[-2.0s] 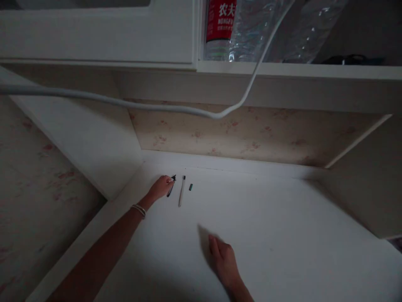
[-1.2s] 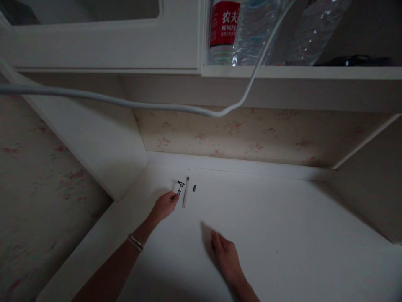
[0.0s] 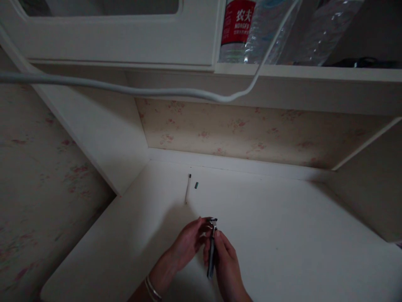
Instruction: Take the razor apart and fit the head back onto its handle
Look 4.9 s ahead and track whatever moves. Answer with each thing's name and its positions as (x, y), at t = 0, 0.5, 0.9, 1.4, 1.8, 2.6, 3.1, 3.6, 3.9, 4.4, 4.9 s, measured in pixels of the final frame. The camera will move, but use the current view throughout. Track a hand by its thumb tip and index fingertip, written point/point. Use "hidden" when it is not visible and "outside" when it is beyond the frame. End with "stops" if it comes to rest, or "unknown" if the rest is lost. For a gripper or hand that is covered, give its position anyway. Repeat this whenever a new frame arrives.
black and silver razor handle: (212, 250) (214, 248) (215, 247) (215, 248) (212, 249) (211, 250) (212, 249) (211, 247) (211, 247) (213, 242) (232, 199)
green and black razor head: (212, 220) (211, 221) (213, 221) (212, 222) (210, 223) (205, 227) (204, 224) (205, 222) (204, 223) (201, 217) (200, 216)
left hand: (203, 219)/(213, 223) (205, 221)/(215, 222) (207, 221)/(217, 223) (206, 221)/(216, 223) (203, 222)/(214, 224) (200, 226)/(209, 224) (200, 225)/(208, 222) (200, 223)/(209, 221) (200, 224)/(209, 221) (197, 219)/(205, 214) (201, 221)/(200, 209)
right hand: (216, 232)/(207, 244) (214, 232)/(209, 238) (216, 231)/(209, 237) (215, 232)/(209, 236) (212, 232)/(208, 241) (210, 235)/(207, 248) (210, 232)/(207, 245) (209, 230)/(207, 244) (209, 231)/(209, 246) (213, 228)/(207, 236) (230, 198)/(228, 199)

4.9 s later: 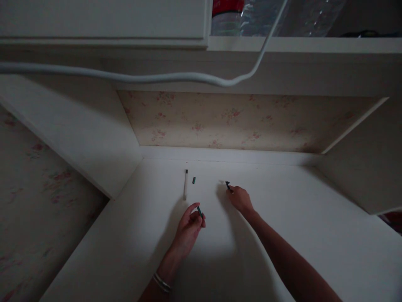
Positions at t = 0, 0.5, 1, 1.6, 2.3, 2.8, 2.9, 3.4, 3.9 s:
green and black razor head: (200, 212) (199, 214) (200, 209) (188, 205) (196, 205) (216, 202) stops
white toothbrush with dark bristles: (185, 185) (185, 185) (185, 185) (185, 184) (220, 205) (218, 220) (219, 220) (226, 218) (219, 222)
left hand: (202, 217)/(199, 205) (195, 211)/(197, 208) (196, 212)/(196, 209) (183, 209)/(183, 207) (192, 208)/(193, 205) (213, 203)/(213, 202) stops
right hand: (229, 190)/(227, 191) (226, 184)/(228, 186) (230, 187)/(232, 183) (183, 194)/(185, 188) (220, 216)/(216, 213) (224, 234)/(219, 237) (225, 233)/(220, 236) (229, 231)/(224, 237) (225, 234)/(220, 242)

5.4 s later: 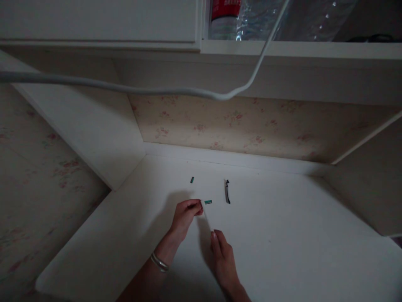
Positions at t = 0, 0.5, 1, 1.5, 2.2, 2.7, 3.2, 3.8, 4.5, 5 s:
green and black razor head: (207, 202) (207, 201) (207, 203) (207, 202) (200, 205) (201, 215) (200, 216) (208, 221) (244, 205) (273, 197)
white toothbrush with dark bristles: (209, 224) (208, 223) (208, 224) (208, 223) (235, 215) (268, 203) stops
left hand: (204, 204)/(205, 203) (203, 203)/(204, 202) (203, 204)/(205, 203) (203, 204)/(203, 203) (197, 206)/(197, 205) (196, 216)/(197, 215) (196, 218)/(196, 217) (205, 220)/(206, 219) (205, 227)/(206, 226) (204, 233)/(206, 234)
right hand: (213, 235)/(208, 241) (213, 235)/(209, 242) (212, 236)/(208, 239) (213, 235)/(209, 240) (237, 229)/(235, 219) (271, 209)/(270, 205) (267, 205)/(270, 202) (215, 225)/(209, 219) (248, 209)/(246, 207) (274, 200)/(275, 201)

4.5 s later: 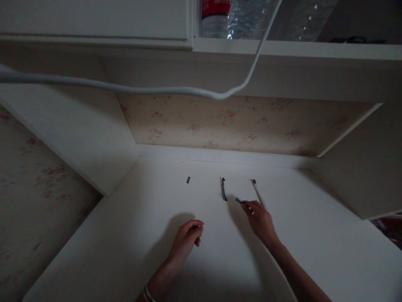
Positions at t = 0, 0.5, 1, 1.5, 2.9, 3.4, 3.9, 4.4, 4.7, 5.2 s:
black and silver razor handle: (224, 189) (224, 189) (224, 189) (224, 189) (223, 190) (212, 221) (211, 230) (209, 232) stops
green and black razor head: (240, 201) (266, 191) stops
green and black razor head: (188, 180) (188, 180) (188, 180) (188, 180) (194, 197) (195, 202) (200, 207) (203, 211) (203, 212) (202, 215)
left hand: (203, 226)/(205, 225) (202, 233)/(204, 234) (203, 231)/(204, 232) (187, 189)/(191, 186) (190, 201)/(192, 195) (192, 205)/(195, 199) (196, 211)/(199, 204) (200, 215)/(203, 208) (200, 217)/(203, 209) (198, 220)/(201, 214)
right hand: (244, 205)/(242, 203) (268, 194)/(268, 195) (267, 192)/(268, 193) (247, 208)/(245, 209) (221, 188)/(220, 187) (214, 209)/(210, 217) (211, 218)/(208, 230) (209, 219)/(207, 232) stops

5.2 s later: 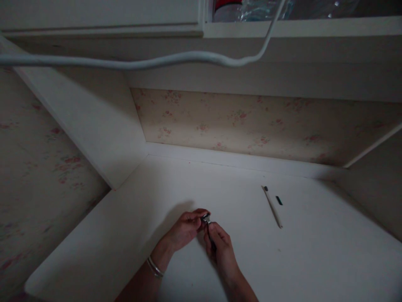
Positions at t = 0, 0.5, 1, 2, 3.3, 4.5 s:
left hand: (201, 222)/(204, 215) (200, 223)/(203, 215) (201, 222)/(205, 215) (202, 221)/(206, 212) (201, 214)/(205, 207) (201, 222)/(205, 212)

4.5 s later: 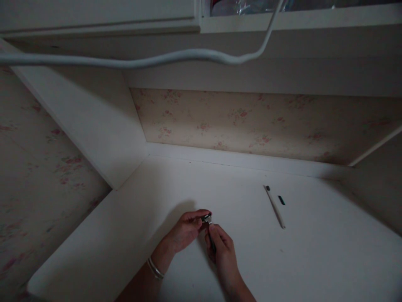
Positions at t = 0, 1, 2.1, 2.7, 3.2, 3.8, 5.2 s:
black and silver razor handle: (211, 238) (210, 248) (209, 244) (210, 244) (213, 244) (214, 246) (216, 244)
left hand: (202, 222)/(206, 213) (199, 224)/(205, 218) (200, 226)/(206, 217) (201, 225)/(204, 217) (200, 226)/(204, 218) (202, 227)/(205, 222) (203, 216)/(207, 213)
right hand: (211, 225)/(209, 240) (209, 228)/(203, 241) (208, 230)/(205, 245) (210, 228)/(208, 244) (210, 226)/(209, 243) (211, 225)/(207, 242) (212, 225)/(203, 228)

